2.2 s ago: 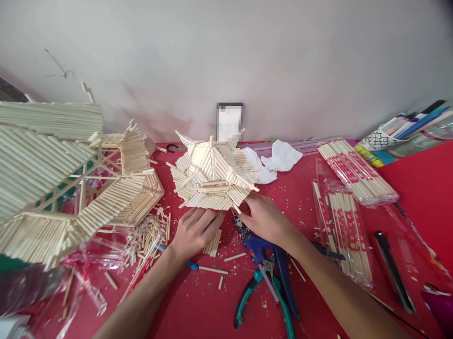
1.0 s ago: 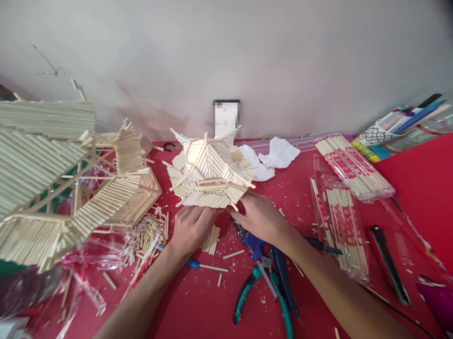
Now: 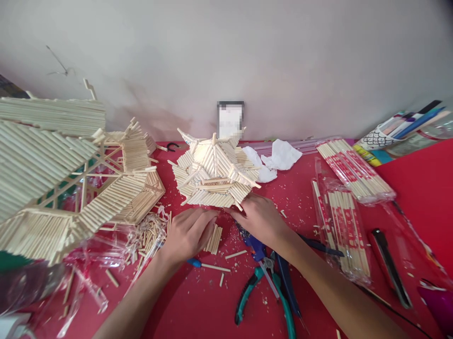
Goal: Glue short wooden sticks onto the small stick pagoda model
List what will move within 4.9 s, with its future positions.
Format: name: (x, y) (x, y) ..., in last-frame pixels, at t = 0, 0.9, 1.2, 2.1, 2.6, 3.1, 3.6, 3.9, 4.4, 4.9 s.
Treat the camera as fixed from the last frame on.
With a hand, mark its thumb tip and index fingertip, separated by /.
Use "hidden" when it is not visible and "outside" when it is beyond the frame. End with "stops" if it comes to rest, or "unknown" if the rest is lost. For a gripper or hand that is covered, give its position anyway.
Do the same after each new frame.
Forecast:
left hand: (213, 220)/(218, 217) (197, 220)/(197, 229) (196, 219)/(198, 229) (196, 221)/(195, 233) (194, 219)/(198, 240) (208, 230)/(200, 246) (203, 231)/(214, 230) (212, 237)/(202, 249) (210, 216)/(210, 223) (214, 212)/(215, 221)

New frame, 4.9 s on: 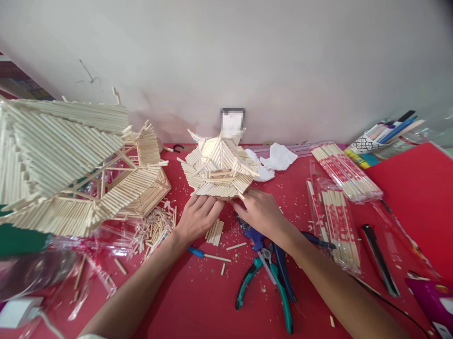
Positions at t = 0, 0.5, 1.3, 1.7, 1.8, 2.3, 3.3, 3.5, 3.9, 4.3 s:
blue hot glue gun: (256, 239) (256, 239) (256, 239) (256, 233) (257, 233) (268, 228) (264, 210) stops
right hand: (234, 201)/(235, 200) (235, 200)/(235, 199) (247, 204)/(252, 210) (261, 235)/(262, 222) (268, 242)/(259, 220) (279, 230)/(264, 224) (254, 215)/(262, 215) stops

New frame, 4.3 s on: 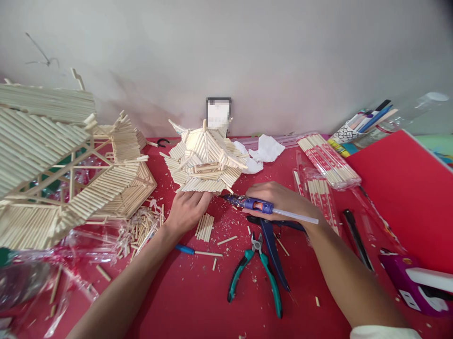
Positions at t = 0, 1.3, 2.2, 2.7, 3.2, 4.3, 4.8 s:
left hand: (206, 195)/(205, 202) (212, 211)/(210, 209) (202, 199)/(205, 206) (198, 201)/(205, 204) (203, 209)/(214, 198) (208, 207)/(216, 197) (206, 206)/(213, 199)

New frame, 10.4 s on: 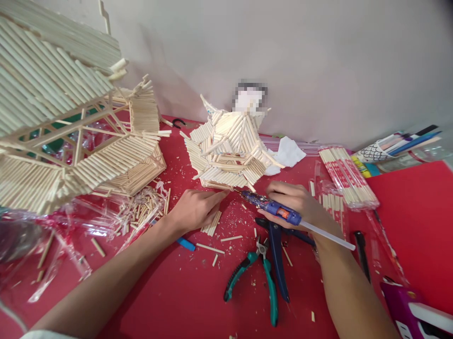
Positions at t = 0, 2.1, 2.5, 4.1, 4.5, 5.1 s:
blue hot glue gun: (278, 210) (276, 175) (271, 183) hidden (292, 207) (292, 207)
small stick pagoda model: (232, 151) (232, 151) (232, 151) (219, 159) (222, 155) (229, 160)
left hand: (216, 205)/(226, 193) (198, 248)/(187, 251) (203, 249)/(202, 253) (175, 134)/(184, 135) unknown
right hand: (261, 211)/(269, 210) (279, 189)/(276, 186) (282, 199)/(282, 193) (258, 174)/(267, 164) (259, 153)/(265, 145) (267, 166)/(271, 161)

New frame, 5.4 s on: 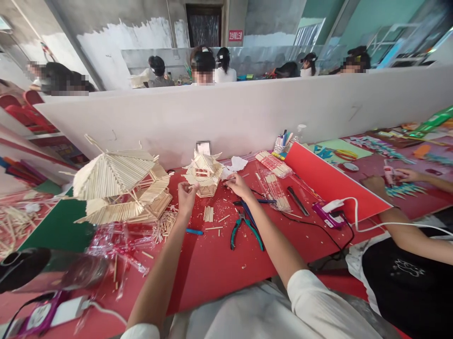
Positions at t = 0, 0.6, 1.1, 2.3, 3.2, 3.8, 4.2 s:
left hand: (196, 184)/(188, 184) (196, 193)/(194, 190) (200, 193)/(201, 195) (213, 204)/(216, 204) (215, 211)/(207, 221) (206, 193)/(198, 201) (194, 206)/(194, 210)
right hand: (225, 182)/(228, 180) (224, 187)/(223, 185) (226, 197)/(222, 194) (214, 203)/(208, 200) (195, 279)/(174, 261) (172, 245)/(176, 247) (191, 222)/(193, 227)

